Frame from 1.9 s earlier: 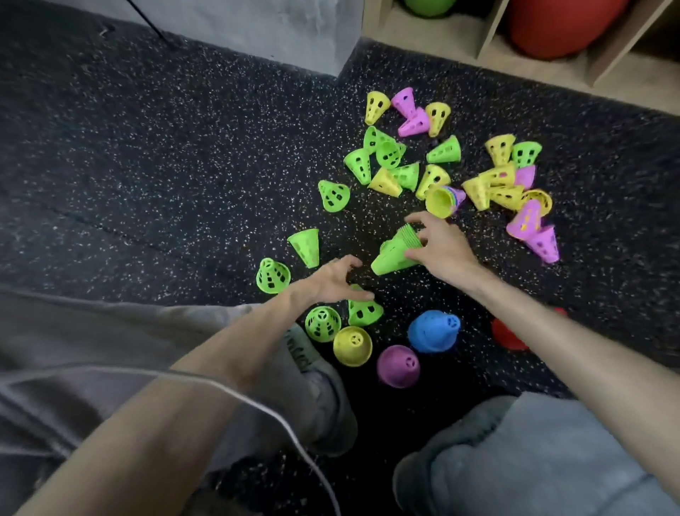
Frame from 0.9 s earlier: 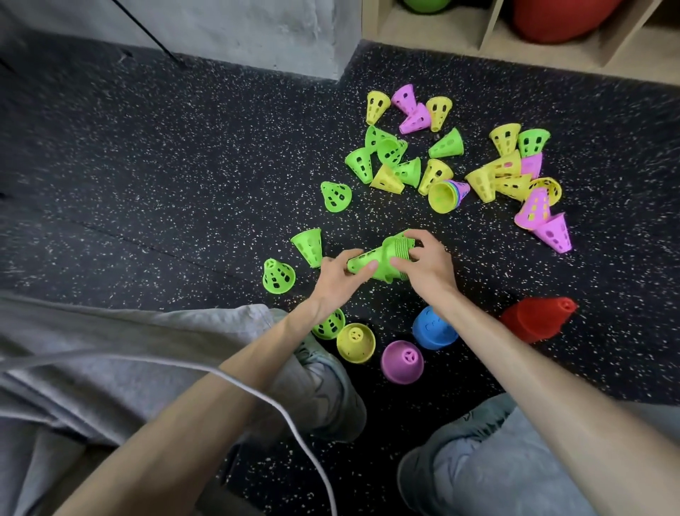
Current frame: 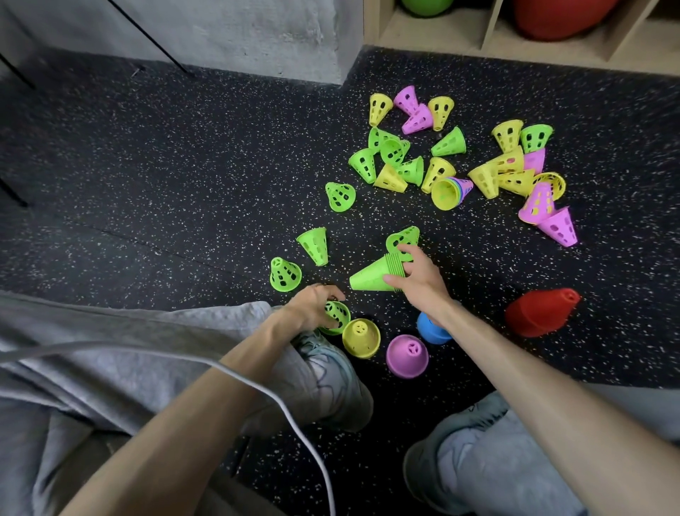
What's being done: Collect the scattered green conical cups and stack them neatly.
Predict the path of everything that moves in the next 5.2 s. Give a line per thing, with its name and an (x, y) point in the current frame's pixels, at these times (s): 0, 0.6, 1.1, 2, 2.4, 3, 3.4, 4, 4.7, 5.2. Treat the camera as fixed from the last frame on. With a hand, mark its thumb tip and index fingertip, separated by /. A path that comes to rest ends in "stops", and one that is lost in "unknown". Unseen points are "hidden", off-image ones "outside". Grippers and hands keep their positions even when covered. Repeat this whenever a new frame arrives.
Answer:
stack of green cones: (379, 275) (388, 258) (370, 265) (359, 272) (370, 246) (365, 241) (361, 248) (353, 260) (348, 261) (346, 255)
green perforated cone: (335, 317) (340, 258) hidden hidden hidden hidden hidden hidden hidden hidden
green perforated cone: (284, 275) (284, 275) (284, 275) (286, 274) (305, 230) hidden hidden hidden hidden hidden
green perforated cone: (403, 239) (403, 239) (403, 239) (403, 239) (403, 239) hidden hidden (401, 241) (365, 223) hidden
left hand: (338, 327)/(343, 297) (340, 261)/(331, 245) (356, 272)/(352, 255) (277, 273)/(284, 257) (294, 229)/(288, 219) (341, 246)/(340, 233) (371, 262)/(350, 220) (366, 264)/(347, 236) (362, 265)/(340, 239) (362, 267)/(333, 230)
right hand: (384, 281)/(396, 247) (392, 261)/(406, 234) (374, 275)/(387, 244) (362, 278)/(376, 245) (373, 251)/(392, 224) (376, 240)/(385, 212) (371, 248)/(366, 220) (412, 244)/(397, 227) (371, 236)/(372, 221) (357, 243)/(364, 259)

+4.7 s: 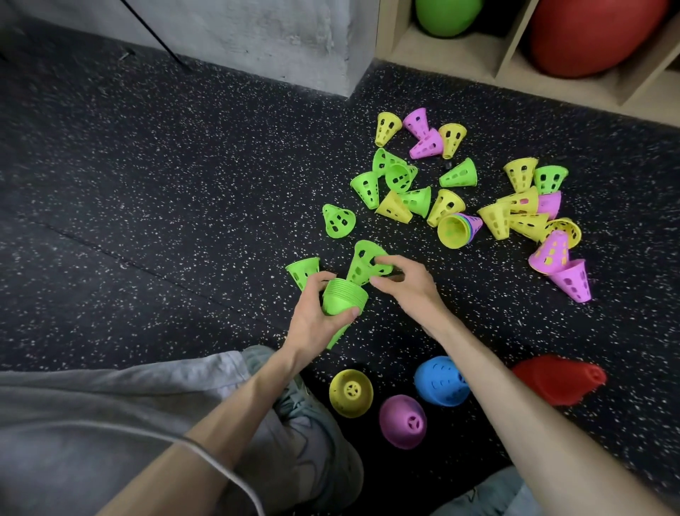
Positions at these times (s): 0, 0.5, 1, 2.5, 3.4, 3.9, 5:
stack of green cones: (343, 304) (342, 299) (354, 290) (369, 281) (401, 278) (426, 256) (401, 279)
green perforated cone: (338, 220) (338, 220) (338, 220) (338, 220) (338, 220) (353, 262) hidden
left hand: (359, 311)/(336, 277) (360, 316)/(330, 268) (348, 310)/(314, 260) (374, 300)/(353, 263) (357, 248)/(330, 218) (366, 283)/(354, 249) (413, 300)/(402, 239)
right hand: (373, 279)/(375, 260) (355, 286)/(363, 305) (354, 293)/(375, 294) (365, 289)/(390, 269) (395, 287)/(410, 286) (421, 265)/(438, 266) (423, 272)/(413, 265)

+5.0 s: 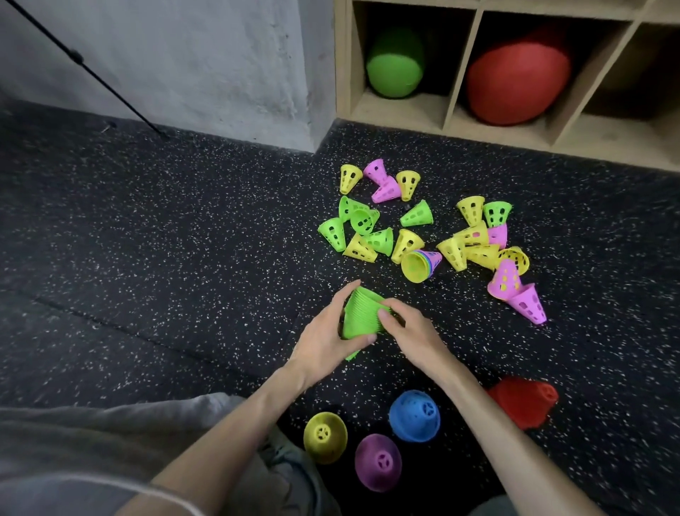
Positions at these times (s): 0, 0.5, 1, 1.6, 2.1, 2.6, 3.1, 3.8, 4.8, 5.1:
stack of green cones: (362, 317) (327, 319) (330, 301) (333, 303) (332, 298) (327, 297) (324, 293) (322, 295) (327, 293) (327, 293)
green perforated cone: (381, 241) (381, 241) (376, 239) (349, 258) hidden hidden hidden hidden hidden hidden
green perforated cone: (333, 233) (333, 233) (333, 233) (333, 233) (333, 233) (333, 233) (333, 241) (323, 272) hidden hidden
left hand: (375, 336)/(359, 280) (339, 331)/(317, 294) (339, 304)/(310, 277) (342, 306)/(314, 278) (341, 305)/(309, 274) (338, 300)/(309, 273) (336, 299)/(306, 271) (334, 297)/(302, 273) (336, 301)/(310, 272) (336, 302)/(310, 273)
right hand: (381, 309)/(373, 303) (364, 283)/(355, 276) (383, 243)/(375, 231) (359, 251)/(354, 239) (339, 278)/(329, 278) (340, 249)/(332, 245) (339, 235)/(323, 219) (328, 264)/(321, 262) (368, 225)/(356, 221) (370, 231)/(365, 218)

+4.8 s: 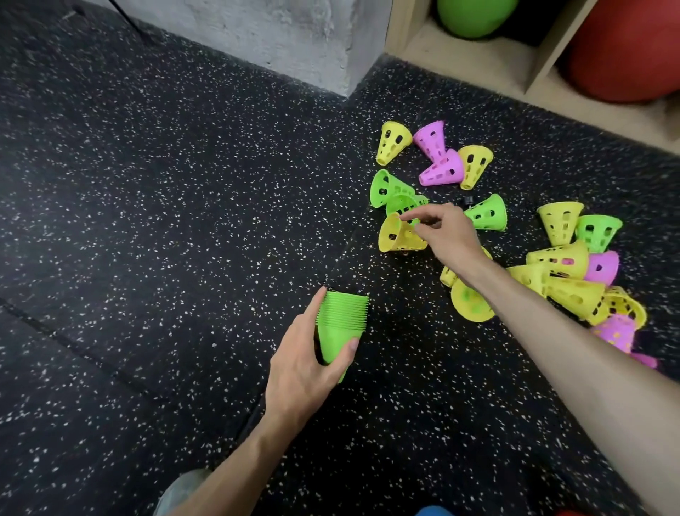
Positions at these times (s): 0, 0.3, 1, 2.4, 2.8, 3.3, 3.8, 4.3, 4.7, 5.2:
stack of green cones: (341, 327) (342, 325) (340, 324) (419, 240) (406, 227) (412, 237) (415, 245) (440, 212) (456, 215) (468, 200)
green perforated cone: (406, 206) (405, 209) (359, 251) hidden hidden hidden hidden hidden hidden hidden
green perforated cone: (488, 214) (488, 214) (488, 214) (488, 214) (482, 215) (423, 209) hidden hidden hidden hidden
green perforated cone: (387, 188) (387, 188) (387, 188) (387, 188) (387, 188) (387, 188) (387, 188) (387, 188) (387, 183) (391, 227)
left hand: (354, 341)/(320, 288) (354, 342)/(320, 288) (354, 339)/(312, 288) (435, 253)/(415, 196) (417, 238)/(398, 189) (421, 254)/(405, 205) (424, 264)/(393, 212) (425, 215)/(407, 191) (412, 202)/(405, 188) (380, 218)/(402, 203)
right hand: (418, 224)/(400, 215) (417, 232)/(411, 209) (378, 259)/(377, 241) (441, 234)/(438, 217) (495, 225)/(486, 205) (442, 213)/(436, 201) (423, 245)/(420, 222) (437, 212)/(461, 189) (453, 213)/(484, 194) (468, 198)/(495, 180)

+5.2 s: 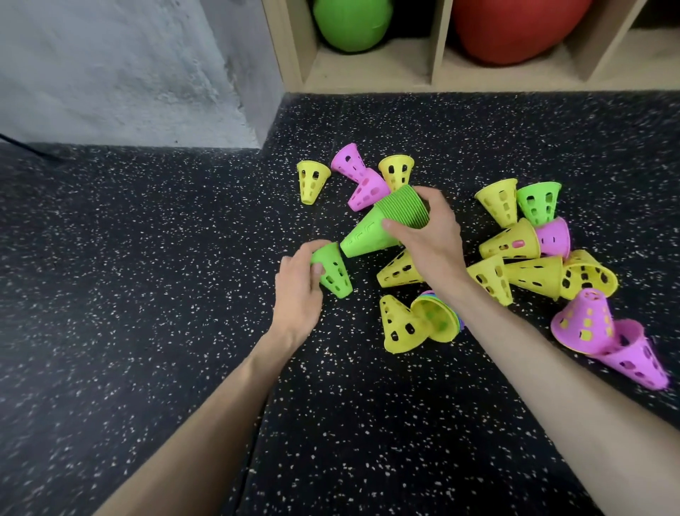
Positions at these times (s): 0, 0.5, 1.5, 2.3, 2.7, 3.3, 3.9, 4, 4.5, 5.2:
stack of green cones: (387, 222) (349, 252) (370, 279) (419, 228) (385, 232) (403, 378) (431, 503) (427, 498) (386, 505) (386, 509)
green perforated cone: (331, 268) (318, 330) hidden hidden hidden hidden hidden hidden hidden hidden
green perforated cone: (539, 202) (539, 202) (539, 202) (538, 201) (540, 192) (461, 332) hidden hidden hidden hidden
left hand: (312, 266)/(329, 244) (294, 314)/(324, 304) (397, 307)/(356, 236) (449, 247)/(400, 196) (416, 253)/(365, 202) (471, 500)/(379, 340) outside/(401, 510) outside/(399, 512) outside outside
right hand: (384, 222)/(407, 193) (347, 254)/(367, 218) (371, 261)/(357, 260) (551, 202)/(538, 173) (552, 194)/(554, 190) (493, 329)/(494, 339) outside outside outside outside

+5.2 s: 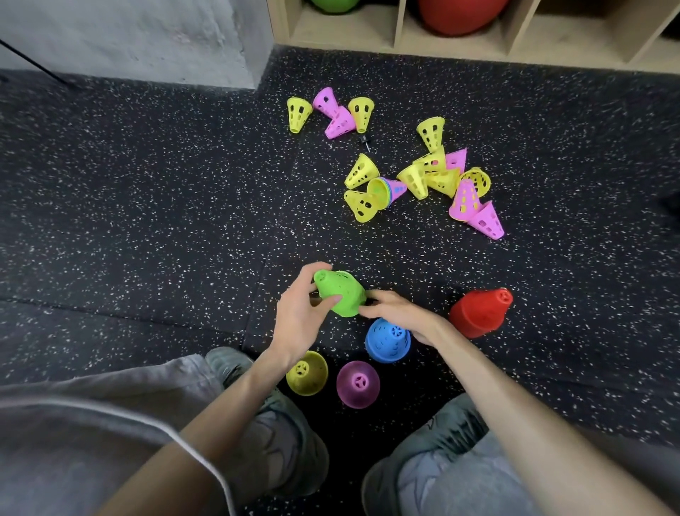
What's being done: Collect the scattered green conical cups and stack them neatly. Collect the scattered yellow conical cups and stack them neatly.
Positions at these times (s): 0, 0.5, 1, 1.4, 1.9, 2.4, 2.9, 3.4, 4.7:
yellow perforated cone: (360, 205) (360, 205) (360, 205) (362, 201) (360, 205) (356, 173) (346, 154) (332, 195) (332, 169)
yellow perforated cone: (361, 171) (361, 171) (361, 171) (361, 171) (361, 171) (360, 170) (359, 169) (359, 167) (342, 162)
left hand: (339, 298)/(331, 270) (352, 284)/(348, 260) (355, 225)/(355, 215) (367, 213)/(364, 204) (371, 222)/(359, 190) (383, 204)/(352, 127) (374, 173)/(330, 127) (352, 195)/(319, 179) (345, 168)/(331, 146)
right hand: (356, 312)/(355, 297) (363, 281)/(362, 267) (372, 229)/(364, 213) (386, 237)/(379, 221) (382, 222)/(373, 201) (399, 188)/(379, 184) (395, 173)/(362, 155) (383, 165)/(366, 162) (351, 153)/(346, 141)

